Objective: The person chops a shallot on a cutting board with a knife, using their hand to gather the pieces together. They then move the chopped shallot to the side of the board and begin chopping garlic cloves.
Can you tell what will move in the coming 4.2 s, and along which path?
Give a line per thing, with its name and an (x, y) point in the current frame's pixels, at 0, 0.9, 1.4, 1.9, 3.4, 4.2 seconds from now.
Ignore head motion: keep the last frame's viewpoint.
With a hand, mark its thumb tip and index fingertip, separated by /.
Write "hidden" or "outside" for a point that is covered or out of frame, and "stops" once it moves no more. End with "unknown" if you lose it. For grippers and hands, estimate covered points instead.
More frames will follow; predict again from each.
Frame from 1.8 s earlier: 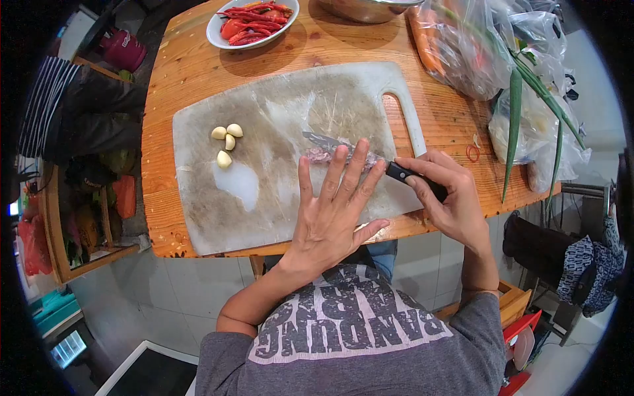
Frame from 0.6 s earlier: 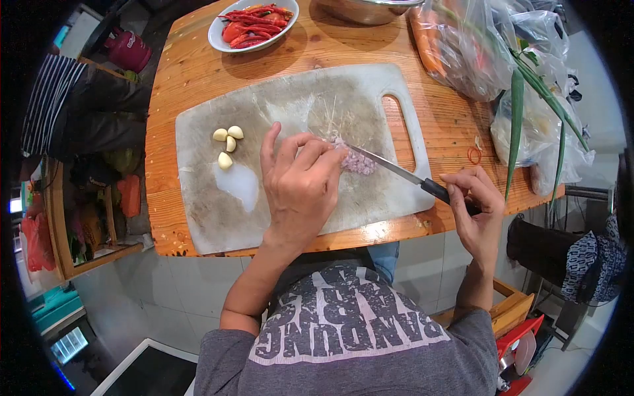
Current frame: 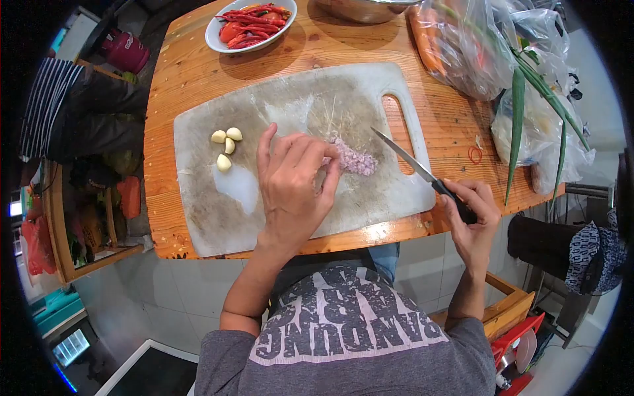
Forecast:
black-handled kitchen knife: (424, 173) (406, 179) (377, 169) (372, 172) (376, 152) (361, 139)
pile of chopped shallot: (354, 160) (325, 156) stops
left hand: (331, 160)/(333, 155) (322, 158)/(333, 143) (345, 203)/(380, 179) (338, 196)/(378, 176) (331, 180)/(347, 153) (326, 185)/(341, 144)
right hand: (443, 199)/(448, 180) (429, 200)/(428, 186) (407, 192)/(404, 180) (408, 203)/(398, 185) (402, 175)/(382, 151) (383, 177)/(380, 144)

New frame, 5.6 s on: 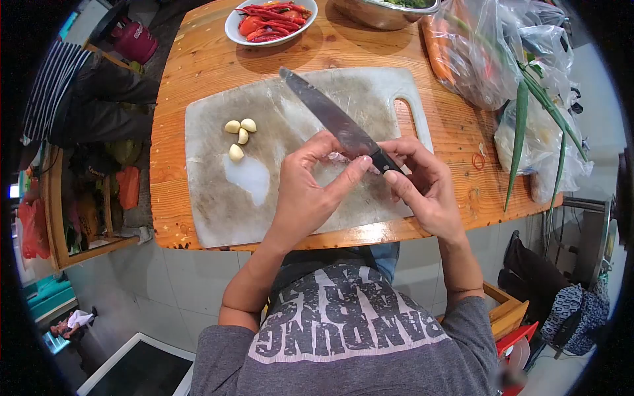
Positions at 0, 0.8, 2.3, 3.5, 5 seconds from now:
black-handled kitchen knife: (361, 142) (414, 140) (387, 178) (399, 126) (442, 172)
white plastic cutting board: (310, 154) (310, 154) (310, 154) (310, 154) (327, 165)
pile of chopped shallot: (349, 158) (364, 157) (372, 137) stops
left hand: (365, 166)/(363, 153) (344, 158)/(347, 146) (304, 137)/(306, 125) (282, 171)/(284, 137) (222, 153)/(187, 125)
right hand: (384, 177)/(376, 148) (433, 166)/(432, 146) (425, 190)/(410, 164) (433, 131)/(421, 118) (445, 201)/(451, 184)

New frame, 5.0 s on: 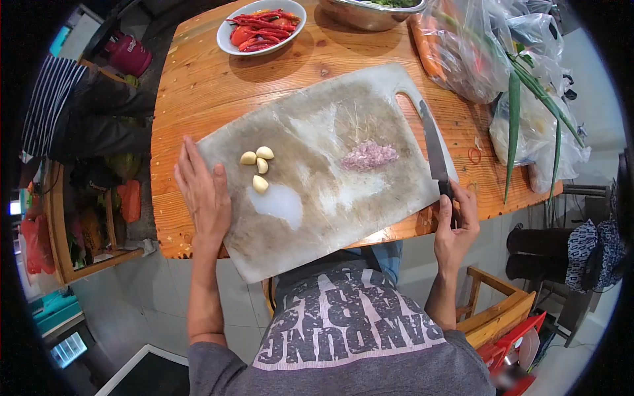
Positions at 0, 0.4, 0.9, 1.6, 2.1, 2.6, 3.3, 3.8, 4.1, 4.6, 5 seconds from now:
black-handled kitchen knife: (439, 168) (435, 129) (422, 140) (419, 121) (427, 133) (431, 143) (402, 110) (401, 99) (375, 157) (373, 166) (371, 160)
white plastic cutting board: (325, 168) (327, 163) (327, 162) (327, 164) (326, 160) (326, 160) (318, 152) stops
left hand: (222, 163)/(185, 136) (236, 184)/(189, 164) (242, 200)/(191, 169) (245, 200)/(199, 168) (277, 212)/(233, 173) (270, 212)/(226, 175) (253, 191)/(212, 152) (242, 189)/(208, 152) (252, 157)/(242, 106) (282, 151)/(301, 101) (296, 153)/(327, 104)
right hand: (444, 197)/(448, 180) (444, 155)/(445, 140) (443, 161)/(441, 140) (445, 139)/(440, 118) (450, 153)/(446, 131) (453, 166)/(452, 145) (434, 113)/(418, 97) (435, 98)/(421, 82) (399, 185)/(397, 159) (394, 191)/(393, 167) (392, 195)/(387, 165)

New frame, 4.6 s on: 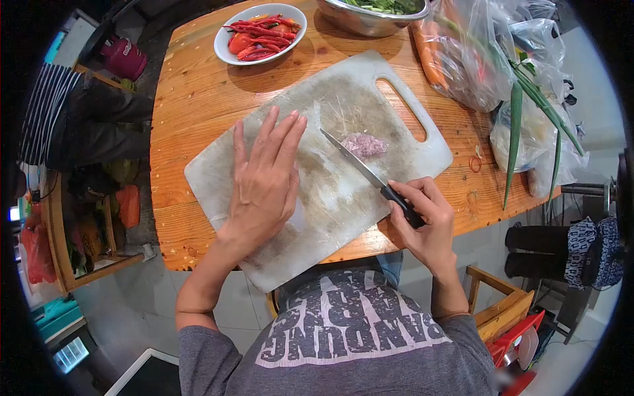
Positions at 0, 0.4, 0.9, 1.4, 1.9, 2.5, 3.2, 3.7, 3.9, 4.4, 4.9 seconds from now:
black-handled kitchen knife: (374, 180) (372, 174) (368, 173) (371, 164) (373, 164) (366, 157) (358, 169) (353, 170) (349, 172) (358, 163) (364, 159)
left hand: (283, 166)/(301, 117) (297, 166)/(328, 118) (303, 174)/(324, 122) (303, 164)/(325, 114) (304, 166)/(326, 119) (298, 160)/(319, 110) (294, 160)/(318, 113) stops
right hand: (395, 204)/(394, 181) (393, 208)/(388, 179) (393, 210)/(397, 185) (395, 200)/(398, 172) (401, 199)/(398, 178) (391, 197)/(386, 175) (382, 208)/(378, 185) (370, 208)/(363, 186) (365, 211)/(357, 187) (376, 202)/(369, 178) (391, 195)/(385, 173)

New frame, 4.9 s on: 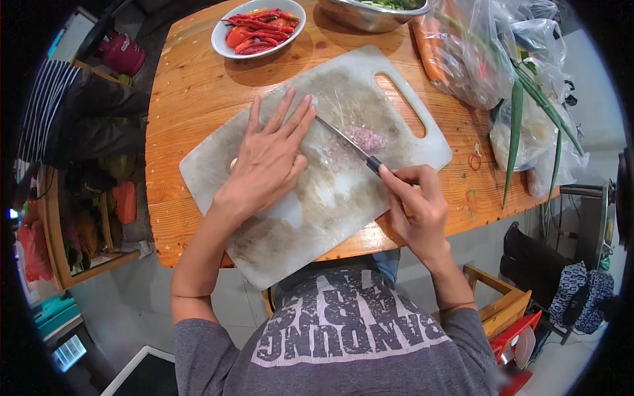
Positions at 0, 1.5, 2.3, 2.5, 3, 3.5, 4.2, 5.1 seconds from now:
black-handled kitchen knife: (364, 154) (355, 160) (342, 164) stops
right hand: (390, 192)/(385, 169) (375, 199)/(367, 173) (362, 205)/(352, 181) (363, 206)/(352, 182) (364, 209)/(358, 177) (360, 202)/(350, 173) (360, 200)/(351, 170) (361, 200)/(352, 167)

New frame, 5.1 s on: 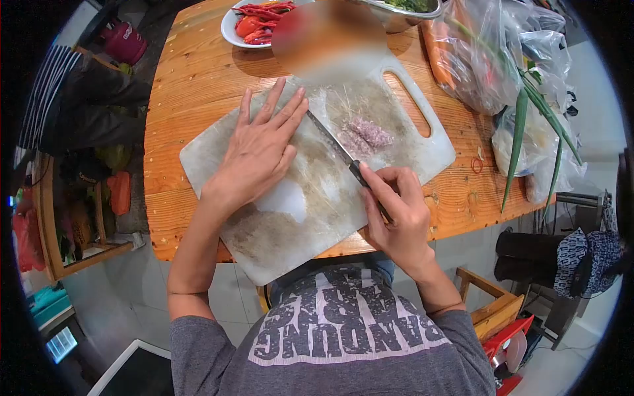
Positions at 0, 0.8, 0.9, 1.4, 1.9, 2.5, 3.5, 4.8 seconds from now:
black-handled kitchen knife: (350, 160) (355, 155) (351, 164) (392, 128) (386, 137) (384, 147) (379, 148) (363, 160)
left hand: (279, 148)/(308, 100) (268, 160)/(297, 107) (268, 165)/(297, 112) (294, 138)/(329, 81) (295, 151)/(331, 108) (297, 155)/(331, 106) (295, 146)/(329, 102) (291, 148)/(328, 104)
right hand: (368, 197)/(362, 164) (386, 186)/(375, 155) (380, 198)/(366, 168) (420, 159)/(413, 130) (415, 159)/(407, 137) (406, 171)/(397, 144) (413, 191)/(410, 165) (389, 207)/(385, 182)

